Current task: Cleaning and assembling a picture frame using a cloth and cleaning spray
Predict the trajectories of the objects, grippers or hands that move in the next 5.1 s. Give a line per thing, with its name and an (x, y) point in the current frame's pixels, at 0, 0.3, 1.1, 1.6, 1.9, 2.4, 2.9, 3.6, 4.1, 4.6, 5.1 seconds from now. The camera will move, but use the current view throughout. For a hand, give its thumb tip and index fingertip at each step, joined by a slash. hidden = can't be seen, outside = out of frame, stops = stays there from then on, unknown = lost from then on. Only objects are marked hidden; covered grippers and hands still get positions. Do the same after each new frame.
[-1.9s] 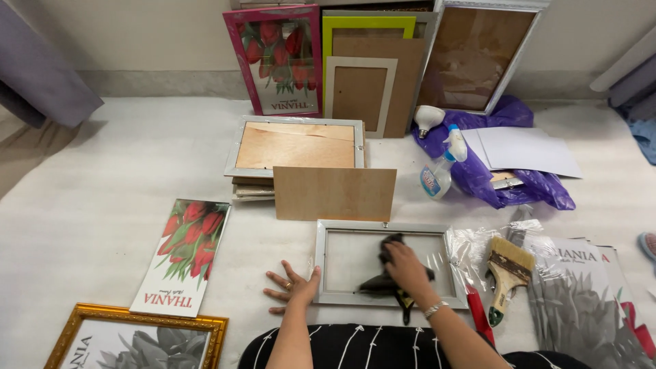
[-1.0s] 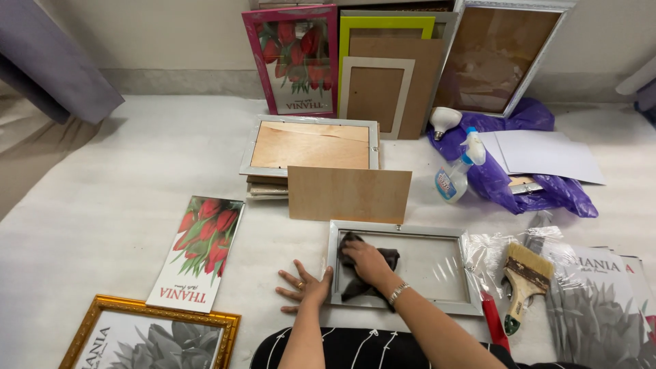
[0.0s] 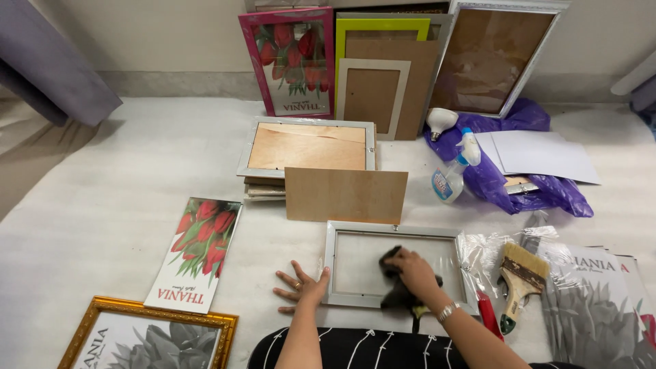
dark gray and yellow cleaning cloth: (403, 282) (407, 277) (432, 297) (436, 267) (432, 304) (430, 274) (444, 313) (372, 282) (389, 278) (357, 262) (364, 266)
right hand: (404, 270)/(387, 262) (412, 260)/(397, 250) (436, 275)/(426, 272) (440, 247)/(433, 239) (441, 283)/(443, 294) (432, 253)/(438, 248) (451, 293)/(448, 290) (357, 280)/(349, 271) (381, 269)/(377, 256) (348, 249)/(341, 241) (349, 256)/(343, 249)

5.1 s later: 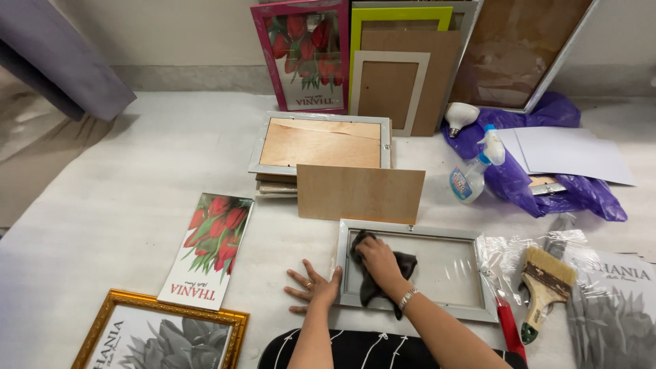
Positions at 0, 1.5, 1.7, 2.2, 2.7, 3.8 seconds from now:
dark gray and yellow cleaning cloth: (379, 269) (430, 287) (448, 290) (386, 285) (447, 296) (476, 311)
right hand: (364, 257)/(358, 250) (436, 273)/(422, 260) (453, 261)/(446, 254) (366, 276)/(361, 276) (434, 286)/(425, 287) (461, 293)/(455, 293)

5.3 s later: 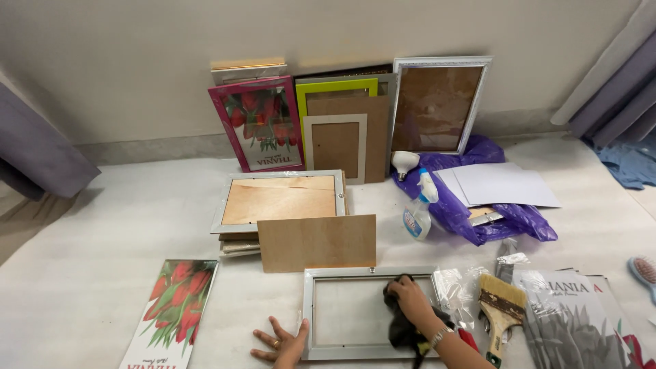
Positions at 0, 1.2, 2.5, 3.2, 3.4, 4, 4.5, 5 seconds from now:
dark gray and yellow cleaning cloth: (408, 316) (387, 311) (375, 331) (366, 333) (353, 298) (346, 314) (361, 328) (380, 318)
left hand: (305, 318)/(270, 321) (383, 320)/(386, 299) (363, 347)/(368, 326) (350, 344)/(353, 323) (346, 288)/(340, 289) (337, 317)/(338, 305) (354, 342)/(352, 326) (378, 331)/(373, 306)
right hand: (400, 295)/(389, 290) (414, 338)/(413, 325) (413, 328)/(413, 321) (416, 328)/(415, 320) (416, 327)/(414, 321) (416, 328)/(415, 322) (415, 327)/(414, 322) (420, 321)/(418, 316)

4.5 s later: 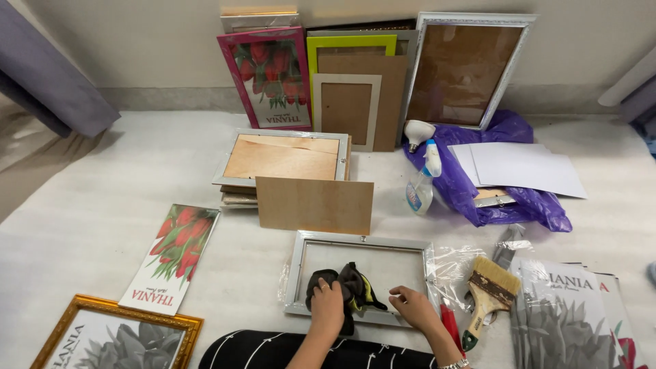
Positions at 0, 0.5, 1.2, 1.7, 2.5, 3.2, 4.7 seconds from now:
dark gray and yellow cleaning cloth: (341, 293) (362, 286) (380, 294) (391, 272) (392, 286) (393, 283) (336, 277)
left hand: (333, 305)/(333, 290) (357, 298)/(356, 274) (373, 297)/(377, 282) (389, 271)/(398, 261) (406, 285)/(408, 280) (405, 283)/(410, 277) (350, 269)/(335, 253)
right hand: (392, 299)/(393, 294) (397, 293)/(398, 289) (413, 279)/(409, 275) (421, 274)/(414, 270) (430, 269)/(422, 264) (430, 271)/(422, 267) (427, 272)/(418, 269)

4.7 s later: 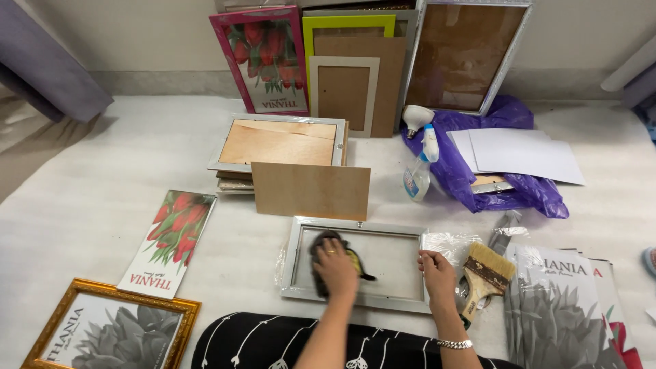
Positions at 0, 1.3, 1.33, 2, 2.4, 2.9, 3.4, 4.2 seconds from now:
dark gray and yellow cleaning cloth: (335, 262) (389, 276) (381, 274) (393, 271) (324, 255) (401, 270) (325, 261) (325, 265)
left hand: (349, 255)/(334, 239) (393, 282)/(397, 264) (383, 279)/(388, 262) (403, 279)/(404, 260) (331, 251)/(318, 237) (408, 271)/(413, 259) (325, 255)/(321, 243) (321, 265)/(319, 248)

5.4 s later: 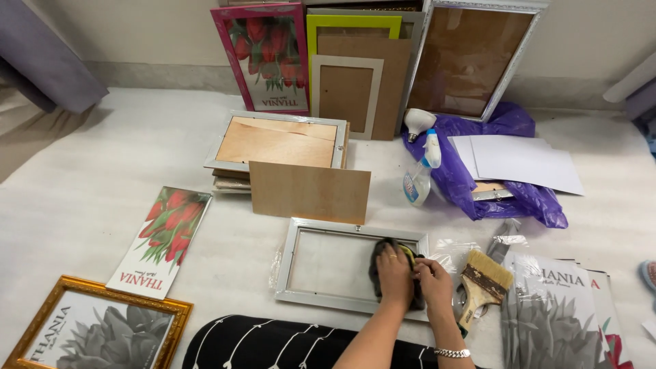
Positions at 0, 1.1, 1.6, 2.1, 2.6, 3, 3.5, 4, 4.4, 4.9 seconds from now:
dark gray and yellow cleaning cloth: (396, 271) (229, 260) (242, 254) (239, 259) stops
black-and-white tulip print sheet: (557, 315) (557, 315) (557, 315) (556, 337) outside (374, 245) (327, 271) (337, 267) stops
left hand: (405, 263)/(396, 248) (269, 256)/(267, 241) (275, 256)/(275, 247) (282, 261)/(283, 253) (280, 261)/(282, 254) (276, 255)/(282, 258) (284, 276)/(286, 268) (290, 275)/(293, 266) stops
right hand: (422, 268)/(415, 262) (413, 278)/(408, 274) (578, 323)/(580, 327) outside outside (387, 299)/(371, 286) (376, 303)/(366, 296) (400, 296)/(393, 283) (402, 300)/(395, 275) (388, 314)/(382, 284)

